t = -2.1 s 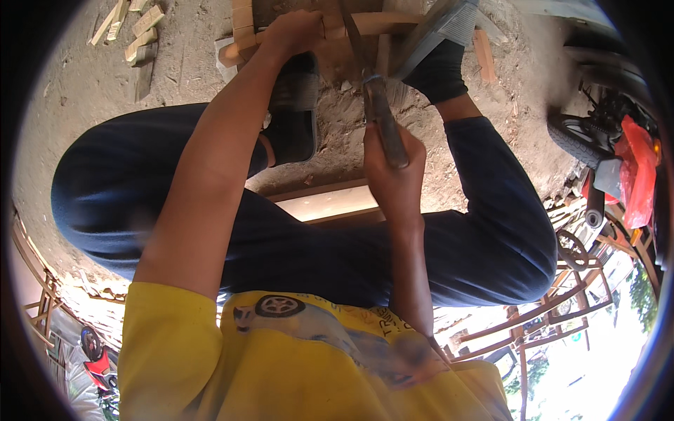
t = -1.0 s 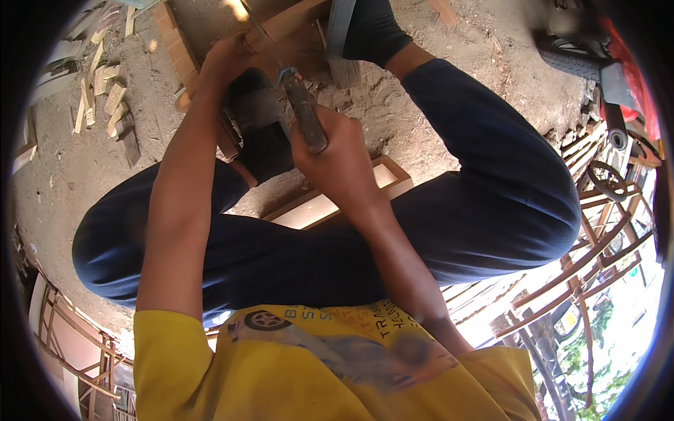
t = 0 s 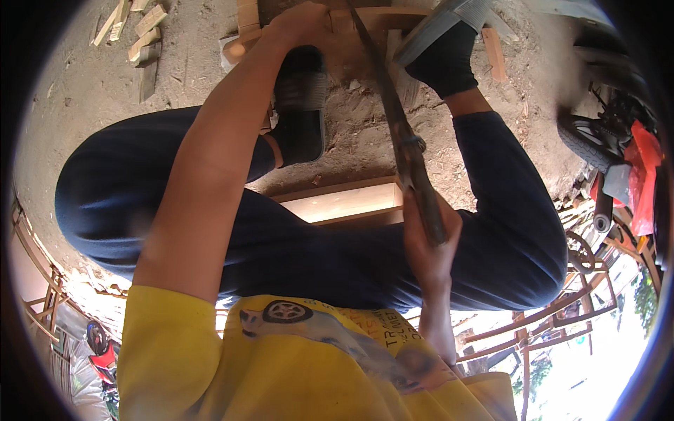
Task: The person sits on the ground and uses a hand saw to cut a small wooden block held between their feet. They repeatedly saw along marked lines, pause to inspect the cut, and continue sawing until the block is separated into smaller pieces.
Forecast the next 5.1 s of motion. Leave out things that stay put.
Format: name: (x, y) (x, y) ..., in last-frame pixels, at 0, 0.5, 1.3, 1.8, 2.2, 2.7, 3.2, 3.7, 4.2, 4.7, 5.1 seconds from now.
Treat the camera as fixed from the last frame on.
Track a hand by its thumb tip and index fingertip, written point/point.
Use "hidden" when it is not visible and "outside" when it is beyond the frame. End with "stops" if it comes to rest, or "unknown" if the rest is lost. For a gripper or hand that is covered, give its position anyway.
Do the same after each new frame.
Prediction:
hand saw: (400, 124) (383, 105) (383, 96) (401, 124) (391, 113) (377, 114) (366, 121) (356, 121) (352, 119) (359, 123) (363, 121)
curved wooden slat: (329, 21) (325, 20) (321, 19) (326, 17) (333, 11) (334, 16) (333, 19) (314, 24) (304, 23) (303, 19) (301, 16)
left hand: (330, 37)/(325, 21) (325, 31)/(321, 21) (330, 32)/(318, 13) (338, 31)/(327, 12) (332, 27)/(328, 2) (328, 31)/(322, 9) (328, 22)/(328, 8) (316, 26)/(319, 7) (315, 36)/(316, 6) (308, 34)/(306, 7) (309, 33)/(305, 5)
right hand: (405, 206)/(405, 210) (389, 179)/(391, 190) (391, 167)/(393, 178) (404, 200)/(403, 208) (392, 183)/(391, 195) (373, 179)/(372, 189) (359, 188)/(361, 197) (344, 191)/(346, 197) (333, 194)/(338, 194) (336, 193)/(339, 199) (338, 194)/(341, 203)

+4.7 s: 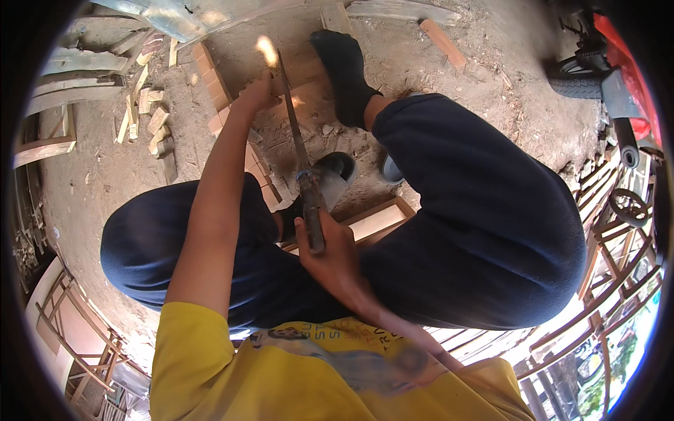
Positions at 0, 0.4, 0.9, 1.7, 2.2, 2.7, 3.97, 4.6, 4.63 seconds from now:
hand saw: (302, 160) (302, 157) (306, 163) (305, 160) (307, 159) (328, 165) (319, 157) (324, 177) (317, 164)
curved wooden slat: (270, 88) (267, 87) (268, 87) (263, 87) (279, 84) (295, 84) stops
left hand: (278, 99)/(268, 78) (278, 99)/(267, 76) (279, 96)/(266, 75) (279, 97)/(267, 76) (277, 97)/(266, 80) (295, 98)/(286, 79) (292, 96)/(281, 86) stops
right hand: (299, 220)/(308, 226) (298, 220)/(308, 228) (303, 221)/(311, 225) (303, 222)/(312, 227) (315, 216)/(323, 223) (344, 228)/(349, 231) (334, 209)/(340, 222) (335, 222)/(339, 231) (333, 215)/(337, 223)

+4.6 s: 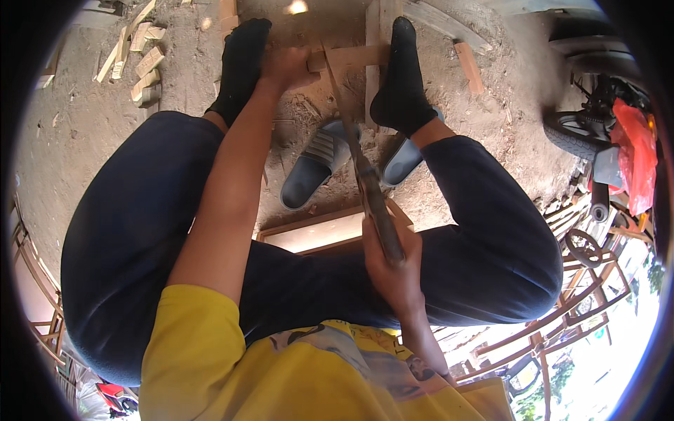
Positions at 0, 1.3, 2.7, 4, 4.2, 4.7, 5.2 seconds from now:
hand saw: (359, 160) (362, 148) (356, 123) (358, 166) (359, 158) (358, 154) (378, 162)
left hand: (314, 76)/(304, 62) (314, 71)/(304, 56) (313, 72)/(307, 51) (313, 69)/(301, 55) (311, 68)/(299, 52) (306, 63)/(306, 41) (308, 67)/(310, 48)
right hand: (365, 215)/(367, 225) (368, 215)/(369, 224) (360, 193)/(359, 199) (360, 215)/(364, 223) (364, 209)/(369, 217) (367, 210)/(371, 214) (384, 222)/(385, 225)

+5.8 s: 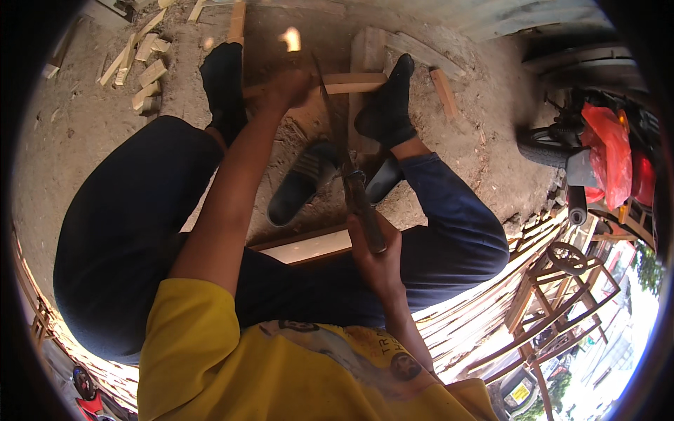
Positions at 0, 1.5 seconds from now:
right hand: (349, 222)/(352, 221) (345, 243)/(348, 246)

